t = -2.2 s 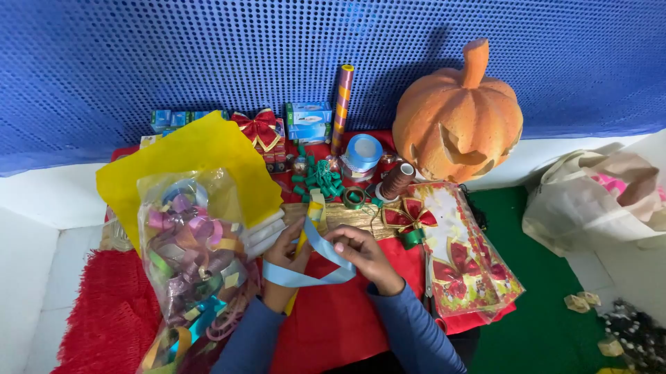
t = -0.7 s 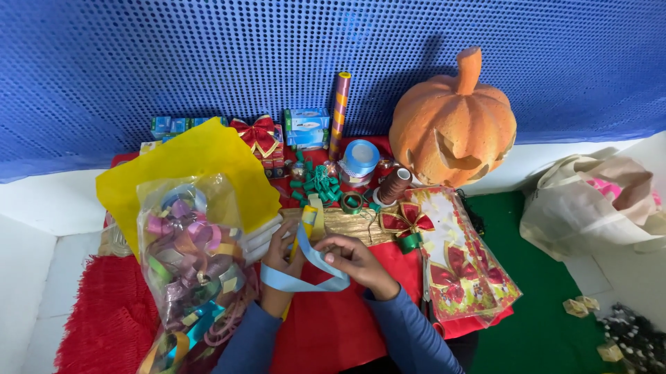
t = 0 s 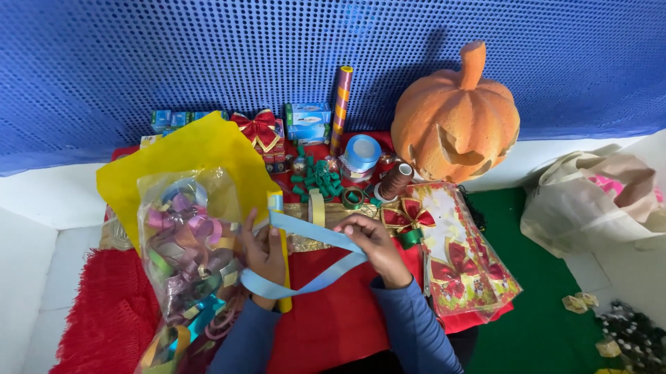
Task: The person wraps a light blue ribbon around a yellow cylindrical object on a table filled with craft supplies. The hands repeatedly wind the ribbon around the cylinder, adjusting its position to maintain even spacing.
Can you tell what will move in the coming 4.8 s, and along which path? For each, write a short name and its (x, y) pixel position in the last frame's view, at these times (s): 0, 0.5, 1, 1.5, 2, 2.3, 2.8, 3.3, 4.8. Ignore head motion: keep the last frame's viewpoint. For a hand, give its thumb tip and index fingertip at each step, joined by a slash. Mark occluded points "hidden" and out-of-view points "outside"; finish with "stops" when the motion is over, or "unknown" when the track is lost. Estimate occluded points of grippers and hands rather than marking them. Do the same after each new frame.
yellow cylinder: (280, 249) (281, 250) (282, 251) (304, 256) (309, 256) (316, 261) (317, 267) (315, 267) (302, 262)
light blue ribbon: (356, 256) (356, 253) (357, 254) (336, 258) (339, 260) (338, 257) (333, 263) stops
left hand: (269, 231)/(251, 213) (271, 232)/(258, 211) (273, 232)/(267, 214) (312, 245)/(308, 222) (318, 250)/(315, 229) (319, 249)/(317, 228) (312, 245)/(322, 279) (324, 252)/(326, 264) (287, 228)/(313, 255)
right hand: (342, 226)/(332, 224) (340, 223)/(335, 226) (341, 223)/(334, 227) (330, 236)/(325, 229) (329, 232)/(324, 231) (333, 231)/(327, 229) (330, 236)/(325, 234) (331, 234)/(323, 228) (322, 247)/(324, 247)

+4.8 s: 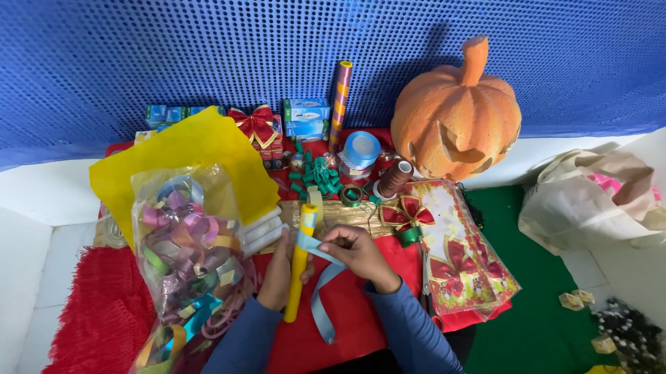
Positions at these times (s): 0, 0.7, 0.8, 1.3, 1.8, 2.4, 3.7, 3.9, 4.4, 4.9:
yellow cylinder: (300, 262) (301, 268) (300, 269) (300, 271) (301, 275) (315, 246) (313, 239) (313, 236) (314, 235) (308, 239)
light blue ribbon: (331, 261) (331, 264) (330, 264) (329, 267) (327, 269) (341, 250) (333, 247) (332, 246) (329, 247) (321, 236)
left hand: (284, 228)/(311, 255) (291, 235)/(309, 269) (292, 235)/(308, 267) (290, 235)/(306, 274) (292, 234)/(303, 282) (309, 241)/(314, 242) (304, 237)/(316, 238) (305, 236)/(314, 234) (307, 234)/(308, 215) (301, 233)/(296, 213)
right hand: (321, 247)/(322, 247) (321, 250)/(321, 250) (320, 250)/(320, 249) (318, 255)/(319, 255) (314, 255)/(306, 246) (325, 229)/(321, 222) (322, 230)/(323, 221) (323, 229)/(323, 220) (320, 232)/(322, 219) (315, 234)/(319, 236)

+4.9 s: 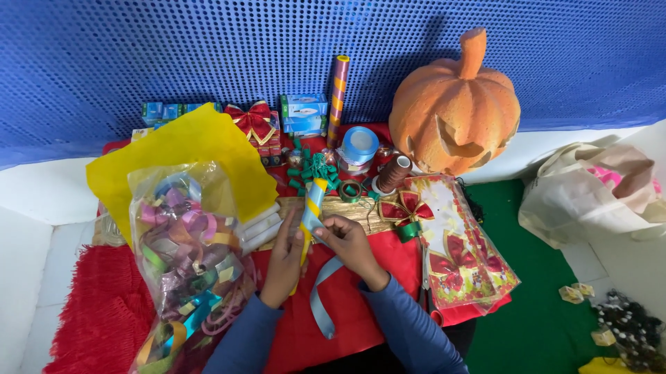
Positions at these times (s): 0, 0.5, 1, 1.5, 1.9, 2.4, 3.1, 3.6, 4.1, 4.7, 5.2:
yellow cylinder: (306, 235) (307, 238) (313, 243) (323, 223) (323, 222) (320, 220) (321, 226) (321, 225) (319, 225) (311, 214) (309, 213)
light blue ribbon: (318, 232) (321, 241) (326, 247) (335, 233) (334, 235) (330, 237) (332, 242) (332, 242) (331, 242) (324, 230) (323, 231)
left hand: (299, 230)/(293, 210) (297, 228)/(305, 212) (301, 233)/(322, 225) (320, 241)/(317, 229) (310, 238)/(314, 233) (306, 235)/(317, 235) (306, 232)/(324, 251) (308, 236)/(316, 236) (312, 237)/(319, 245) (306, 232)/(310, 243) (302, 230)/(307, 235)
right hand: (313, 230)/(317, 232) (308, 231)/(316, 239) (309, 236)/(306, 236) (327, 216)/(326, 217) (326, 217)/(324, 215) (323, 225)/(322, 222) (320, 227)/(315, 225) (318, 228)/(315, 225) (316, 226)/(313, 223) (324, 223)/(329, 223) (324, 226)/(329, 226)

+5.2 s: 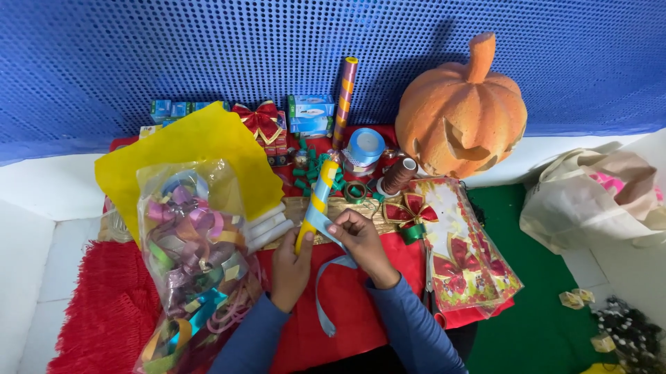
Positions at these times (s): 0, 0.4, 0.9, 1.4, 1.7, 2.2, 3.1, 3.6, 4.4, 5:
yellow cylinder: (314, 213) (315, 214) (318, 225) (319, 229) (322, 232) (331, 218) (315, 226) (314, 229) (316, 230) (320, 224)
light blue ribbon: (328, 232) (326, 232) (327, 241) (327, 248) (330, 249) (338, 239) (325, 248) (324, 253) stops
left hand: (308, 230)/(311, 235) (304, 229)/(316, 243) (305, 231)/(323, 248) (304, 234)/(323, 257) (306, 234)/(325, 260) (326, 240)/(316, 227) (304, 224)/(318, 257) (287, 225)/(313, 267) (303, 228)/(327, 261) (309, 224)/(322, 254)
right hand: (328, 226)/(334, 227) (327, 227)/(331, 228) (320, 229)/(326, 232) (317, 238)/(316, 231) (321, 238)/(313, 229) (328, 220)/(324, 215) (314, 237)/(315, 228) (312, 243)/(309, 236) (314, 245)/(311, 241) (308, 242)/(307, 236)

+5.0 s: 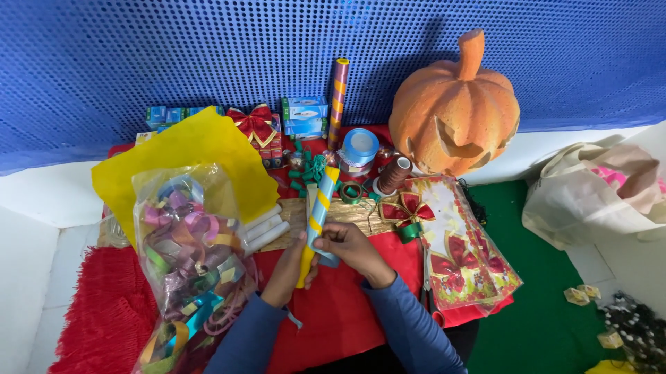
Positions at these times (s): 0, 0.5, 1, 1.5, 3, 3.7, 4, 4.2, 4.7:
yellow cylinder: (315, 226) (312, 227) (310, 227) (316, 219) (324, 213) (320, 214) stops
left hand: (305, 227)/(319, 256) (290, 225)/(309, 262) (283, 227)/(311, 266) (311, 236)/(320, 236) (307, 235)/(312, 245) (297, 232)/(312, 253) stops

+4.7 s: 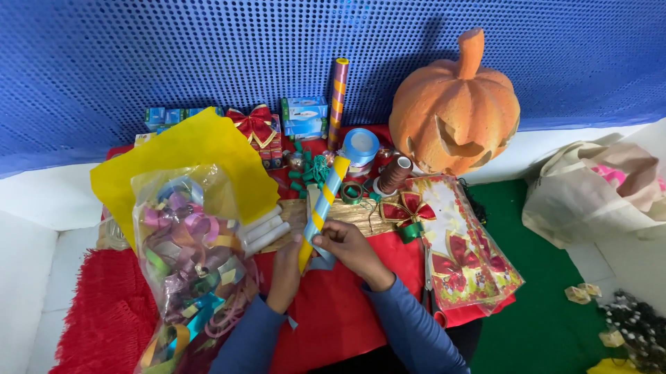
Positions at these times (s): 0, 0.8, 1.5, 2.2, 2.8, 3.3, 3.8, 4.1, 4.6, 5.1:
yellow cylinder: (319, 215) (318, 218) (320, 215) (316, 212) (323, 210) (319, 210) (319, 211) (319, 211) (325, 215) (306, 254)
light blue ribbon: (323, 252) (323, 258) (325, 253) (323, 258) (329, 255) (326, 257) (325, 259) (327, 259) (329, 261) (311, 275)
left hand: (299, 233)/(313, 256) (288, 230)/(312, 258) (300, 235)/(312, 259) (291, 225)/(314, 258) (306, 237)/(305, 246) (290, 236)/(306, 257) (294, 225)/(317, 260) (295, 231)/(316, 261) (289, 224)/(307, 237) (296, 226)/(325, 226)
right hand: (303, 238)/(302, 233) (303, 246)/(305, 241) (312, 239)/(312, 234) (306, 244)/(303, 238) (309, 239)/(310, 236) (308, 243)/(311, 236) (302, 248)/(304, 244) (307, 245)/(308, 240) (308, 247)/(311, 245) (313, 293)/(319, 286)

